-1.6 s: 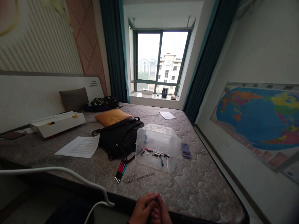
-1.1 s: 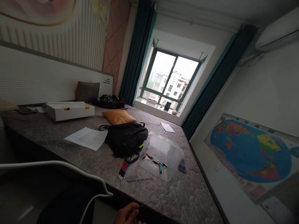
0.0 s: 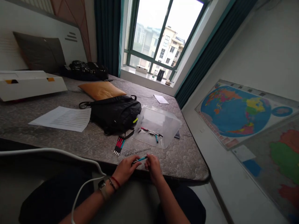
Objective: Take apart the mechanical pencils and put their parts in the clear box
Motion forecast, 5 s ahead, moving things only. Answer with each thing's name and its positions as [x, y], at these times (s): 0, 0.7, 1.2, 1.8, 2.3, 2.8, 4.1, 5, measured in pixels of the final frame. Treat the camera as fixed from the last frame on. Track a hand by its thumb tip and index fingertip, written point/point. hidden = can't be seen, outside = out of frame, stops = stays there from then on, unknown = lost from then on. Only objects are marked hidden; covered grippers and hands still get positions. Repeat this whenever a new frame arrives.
teal mechanical pencil (barrel): [142, 159] [144, 147] [141, 151] [141, 151] [142, 151] [142, 151] [139, 151] [138, 150]
black pencil grip section: [135, 162] [139, 145] hidden hidden hidden hidden [151, 145] [156, 142]
left hand: [141, 163]/[141, 161] [143, 145]/[143, 151] [139, 148]/[138, 154] [144, 154]/[143, 150] [142, 153]/[142, 152] [142, 154]/[142, 152] [141, 152]/[141, 152] [141, 150]/[140, 151]
right hand: [148, 154]/[150, 162] [149, 144]/[149, 149] [146, 149]/[146, 152] [144, 150]/[144, 152] [144, 151]/[144, 151] [145, 150]/[144, 149] [152, 146]/[151, 148] [157, 145]/[158, 143]

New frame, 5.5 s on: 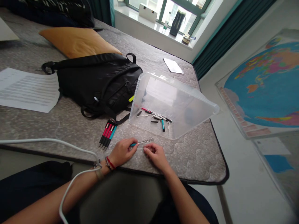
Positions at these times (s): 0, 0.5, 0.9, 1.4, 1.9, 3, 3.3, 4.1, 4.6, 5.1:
teal mechanical pencil (barrel): [134, 145] [135, 147] [133, 144] [135, 145] [133, 146] [139, 144] [140, 141] [148, 141] [153, 140] [151, 140]
thin white inner pencil tube: [143, 142] [143, 146] [141, 142] [143, 144] [154, 139] hidden hidden hidden hidden hidden
left hand: [138, 146]/[138, 146] [139, 148]/[139, 147] [138, 145]/[137, 145] [139, 147]/[140, 146] [138, 146]/[139, 144] [135, 137]/[135, 137] [136, 137]/[134, 138] [143, 148]/[145, 145] [144, 147]/[145, 145] [143, 145]/[142, 145]
right hand: [144, 149]/[144, 149] [147, 146]/[148, 146] [152, 148]/[154, 149] [145, 148]/[143, 145] [162, 139]/[162, 141] [147, 143]/[144, 148] [147, 145]/[146, 143] [152, 142]/[153, 135] [160, 140]/[161, 136] [156, 142]/[156, 138]

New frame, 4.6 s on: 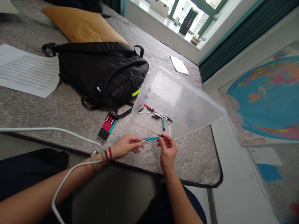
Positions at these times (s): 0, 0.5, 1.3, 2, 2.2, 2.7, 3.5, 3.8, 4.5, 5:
teal mechanical pencil (barrel): [152, 138] [150, 138] [174, 110] [169, 120] stops
left hand: [144, 145]/[144, 143] [143, 142]/[142, 142] [142, 142]/[142, 141] [144, 151]/[143, 150] [144, 151]/[142, 151] [144, 153]/[141, 151] [145, 153]/[138, 157] [146, 149]/[138, 155] [130, 152]/[126, 153] [119, 125]/[117, 120]
right hand: [160, 139]/[162, 135] [156, 140]/[156, 136] [169, 135]/[168, 137] [144, 147]/[146, 155] [143, 148]/[146, 158] [142, 145]/[143, 154] [152, 139]/[153, 147] [154, 139]/[152, 145] [160, 150]/[160, 148] [159, 148]/[161, 145]

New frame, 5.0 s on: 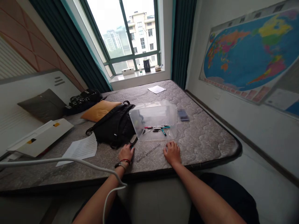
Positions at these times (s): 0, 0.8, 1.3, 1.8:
left hand: [134, 148]/[131, 147] [148, 155]/[150, 154] [152, 155]/[154, 152] [152, 155]/[153, 152]
right hand: [165, 149]/[166, 147] [161, 150]/[162, 151] [153, 147]/[155, 153] [151, 149]/[157, 155]

